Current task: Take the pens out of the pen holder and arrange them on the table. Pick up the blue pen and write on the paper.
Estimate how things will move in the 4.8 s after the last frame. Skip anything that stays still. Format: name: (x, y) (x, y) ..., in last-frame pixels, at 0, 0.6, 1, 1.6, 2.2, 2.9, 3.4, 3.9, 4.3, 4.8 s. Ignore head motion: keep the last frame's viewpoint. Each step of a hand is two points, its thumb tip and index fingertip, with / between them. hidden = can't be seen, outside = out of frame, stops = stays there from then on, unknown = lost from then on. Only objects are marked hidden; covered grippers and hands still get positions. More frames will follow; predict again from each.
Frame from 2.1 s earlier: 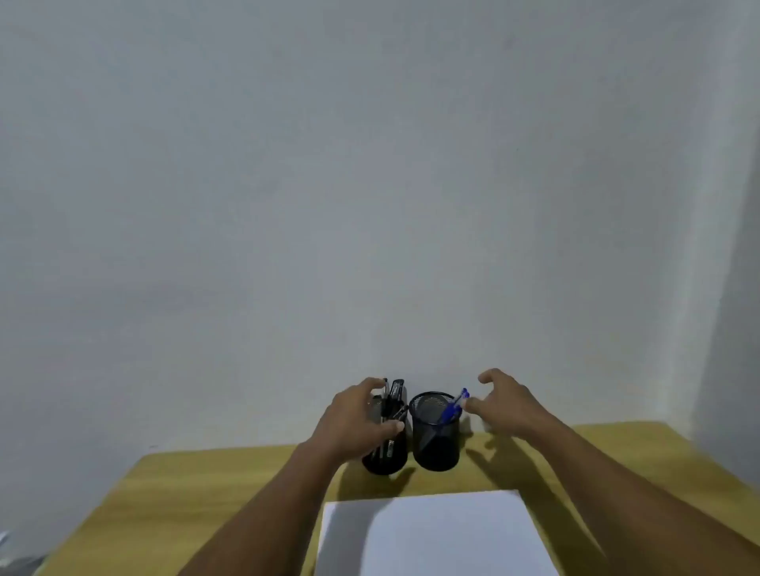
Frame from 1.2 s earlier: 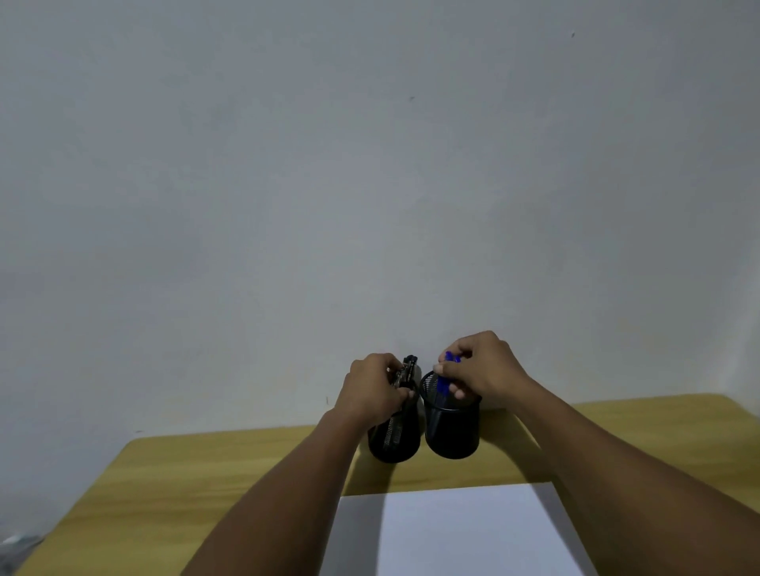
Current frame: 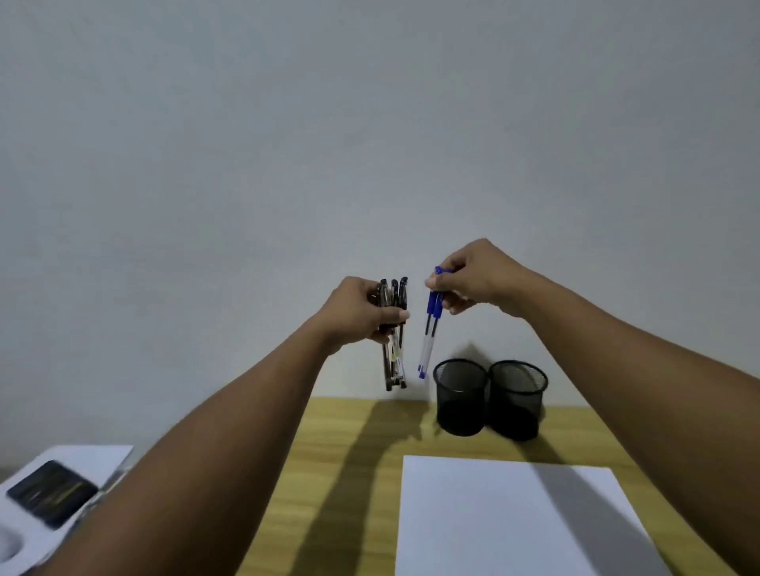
blue pen: (432, 323) (346, 520) (359, 516) (366, 519) (404, 462) (478, 432) (488, 426) (449, 441) (446, 446) (440, 448)
blue pen: (427, 323) (334, 522) (344, 520) (329, 513) stops
bunch of black pens: (393, 334) (298, 511) (305, 507) stops
blue pen cap: hidden hidden hidden hidden hidden (440, 464) (406, 485) (400, 495) stops
left hand: (407, 316)/(398, 314) (321, 487)/(311, 486) (330, 473)/(313, 460) (329, 485)/(316, 461) (369, 444)/(380, 412) (450, 463)/(446, 476) (410, 486)/(409, 494) (410, 496)/(402, 507) (406, 497)/(402, 479) (405, 493)/(401, 479)
right hand: (431, 284)/(438, 289) (339, 474)/(345, 482) (351, 478)/(359, 463) (354, 507)/(360, 480) (395, 457)/(394, 427) (460, 420)/(469, 443) (455, 424)/(459, 429) (419, 448)/(420, 452) (413, 448)/(420, 456) (407, 454)/(415, 460)

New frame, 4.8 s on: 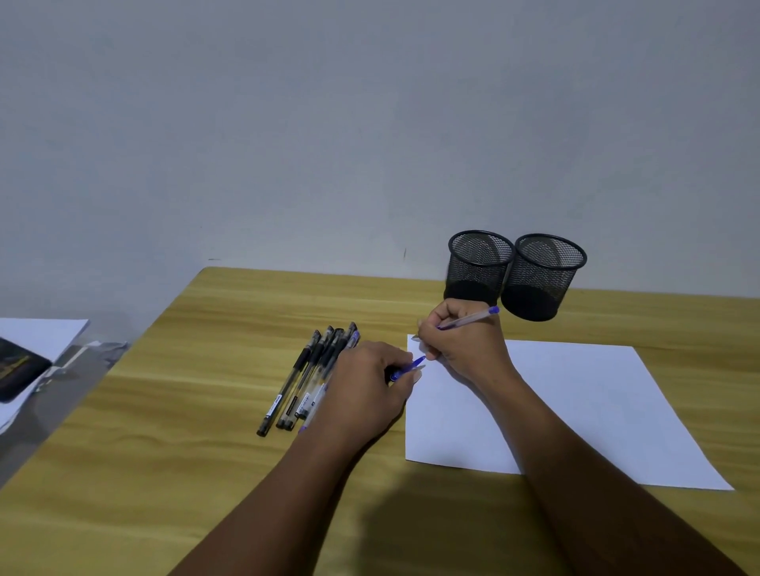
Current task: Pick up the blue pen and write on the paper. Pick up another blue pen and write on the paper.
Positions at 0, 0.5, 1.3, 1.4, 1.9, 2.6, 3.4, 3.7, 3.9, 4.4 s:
blue pen: (457, 323) (459, 323) (464, 323) (464, 324) (492, 308) (508, 323) (539, 334) (697, 319) (758, 362) (750, 383)
blue pen cap: (407, 368) (407, 369) (407, 369) (407, 369) (407, 365) (433, 339) hidden hidden hidden hidden
left hand: (418, 367)/(413, 353) (419, 367)/(412, 353) (419, 367)/(411, 353) (419, 368)/(411, 353) (418, 368)/(410, 356) (441, 346)/(436, 333) (477, 314)/(475, 280) (612, 375)/(568, 304) (645, 399)/(607, 351) (635, 399)/(604, 351)
right hand: (419, 328)/(429, 334) (421, 329)/(431, 335) (426, 331)/(436, 335) (426, 331)/(436, 335) (451, 281)/(455, 321) (469, 320)/(477, 328) (544, 343)/(538, 342) (694, 330)/(677, 331) (745, 363)/(727, 365) (729, 384)/(718, 381)

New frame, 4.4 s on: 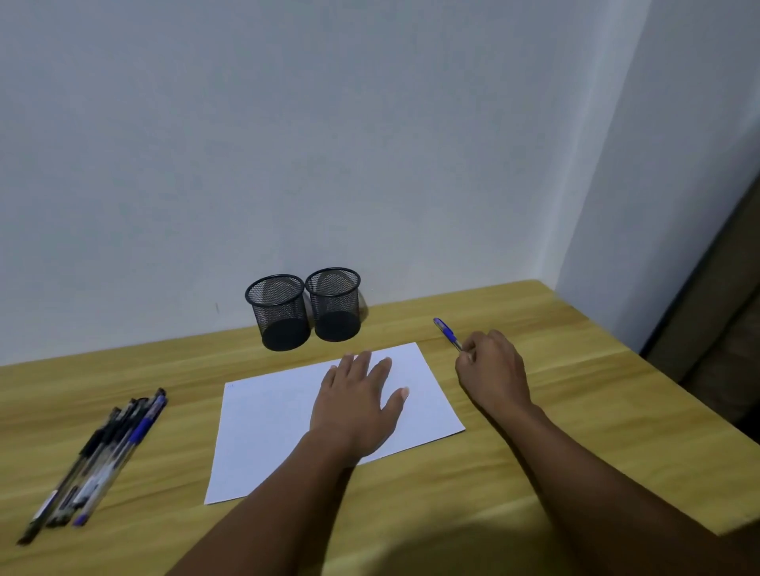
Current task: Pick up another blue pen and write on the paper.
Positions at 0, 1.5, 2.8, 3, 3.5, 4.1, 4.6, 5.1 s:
blue pen: (122, 460) (160, 453) (239, 341) (249, 338) (287, 357) (266, 360) stops
blue pen cap: hidden hidden (203, 381) (218, 379) (217, 414) (212, 422) stops
left hand: (401, 385)/(386, 353) (121, 428)/(130, 408) (219, 377)/(209, 402) (236, 373)/(224, 405) (230, 412)/(209, 438) (220, 418)/(215, 428) (221, 418)/(218, 428) (221, 417)/(219, 423)
right hand: (469, 354)/(466, 353) (152, 416)/(160, 407) (212, 344)/(221, 352) (230, 340)/(242, 348) (256, 367)/(256, 372) (236, 374)/(241, 377) (231, 373)/(241, 378) (228, 376)/(240, 380)

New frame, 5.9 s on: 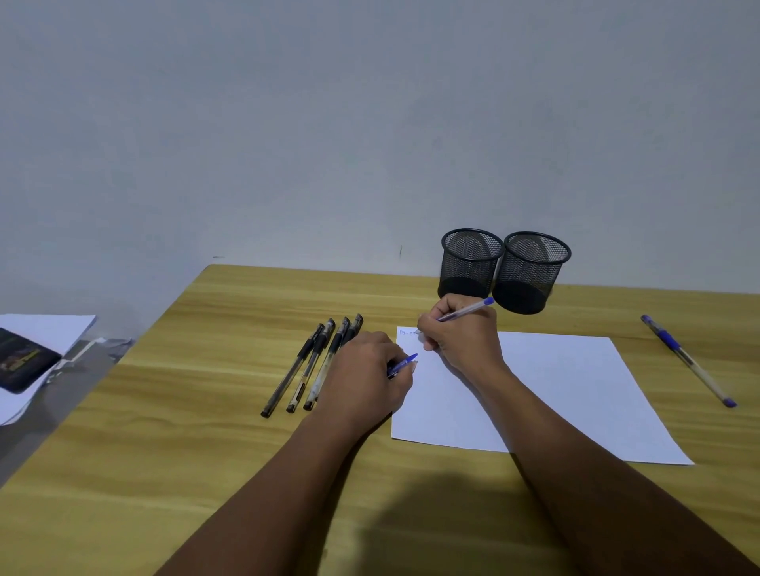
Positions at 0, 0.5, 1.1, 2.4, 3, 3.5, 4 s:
blue pen: (456, 315) (459, 315) (487, 297) (559, 327) (612, 357) (688, 351) (705, 354)
blue pen cap: (403, 365) (403, 364) (402, 358) (481, 339) hidden hidden hidden
left hand: (415, 359)/(408, 364) (414, 360)/(407, 365) (417, 354)/(403, 372) (508, 338)/(500, 342) (550, 350)/(538, 305) (579, 377)/(547, 352) (577, 377)/(544, 350)
right hand: (423, 321)/(432, 326) (425, 324)/(433, 330) (440, 285)/(448, 302) (517, 318)/(526, 335) (598, 359)/(585, 347) (679, 359)/(666, 355) (711, 346)/(701, 347)

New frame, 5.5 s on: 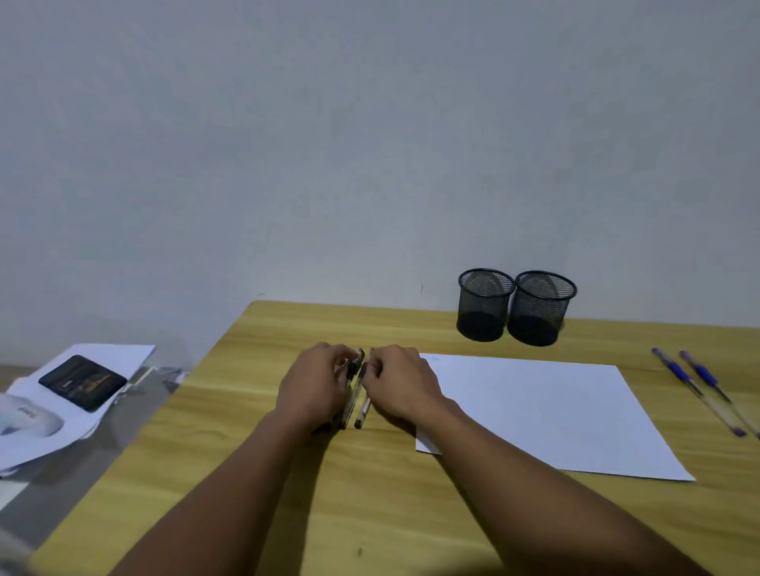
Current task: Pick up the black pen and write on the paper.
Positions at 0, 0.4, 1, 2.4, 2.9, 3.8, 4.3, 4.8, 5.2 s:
black pen: (367, 391) (398, 378) (448, 317) (464, 311) (524, 284) (477, 327) (473, 338) stops
black pen cap: hidden hidden (428, 349) (440, 351) (417, 357) (433, 380) stops
left hand: (345, 364)/(358, 353) (360, 362)/(369, 341) (432, 352)/(430, 356) (447, 352)/(442, 361) (415, 357)/(413, 379) (441, 381)/(433, 384) stops
right hand: (373, 371)/(372, 381) (390, 375)/(392, 367) (465, 283)/(436, 322) (438, 328)/(447, 341) (491, 284)/(498, 300) (452, 343)/(452, 344) (446, 354)/(447, 355) stops

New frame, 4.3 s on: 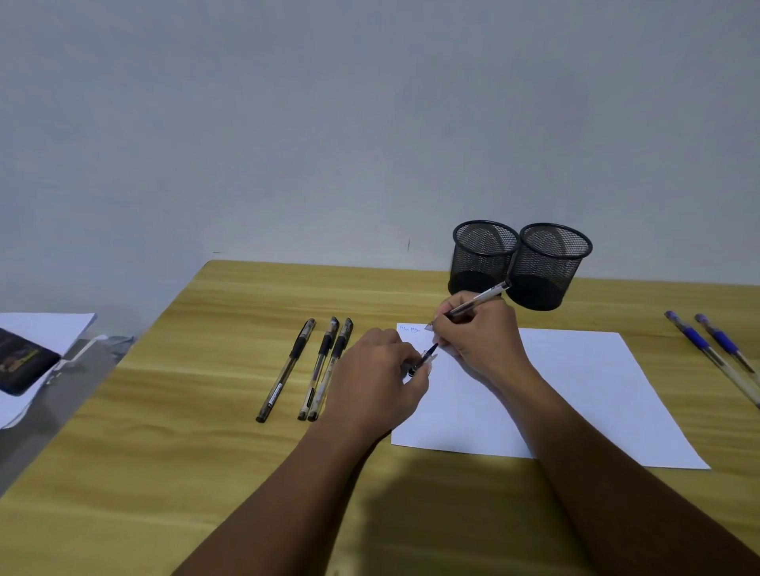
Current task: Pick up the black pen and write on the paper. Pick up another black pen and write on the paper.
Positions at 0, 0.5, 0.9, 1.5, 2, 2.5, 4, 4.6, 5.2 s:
black pen: (469, 304) (469, 305) (473, 307) (475, 308) (501, 295) (538, 306) (699, 286) (646, 351) (652, 353)
black pen cap: (422, 360) (421, 358) (421, 357) (422, 357) (421, 351) (471, 330) hidden hidden hidden
left hand: (432, 360)/(423, 360) (432, 357)/(424, 358) (432, 356)/(423, 359) (430, 357)/(420, 363) (430, 353)/(420, 358) (476, 335)/(471, 320) (611, 340)/(575, 286) (608, 380)/(572, 336) (607, 380)/(574, 337)
right hand: (437, 323)/(439, 324) (438, 324)/(439, 325) (438, 326)/(440, 326) (439, 329)/(443, 327) (461, 306)/(460, 314) (496, 315)/(496, 323) (728, 292)/(727, 306) (655, 353)/(657, 359) (651, 349)/(663, 361)

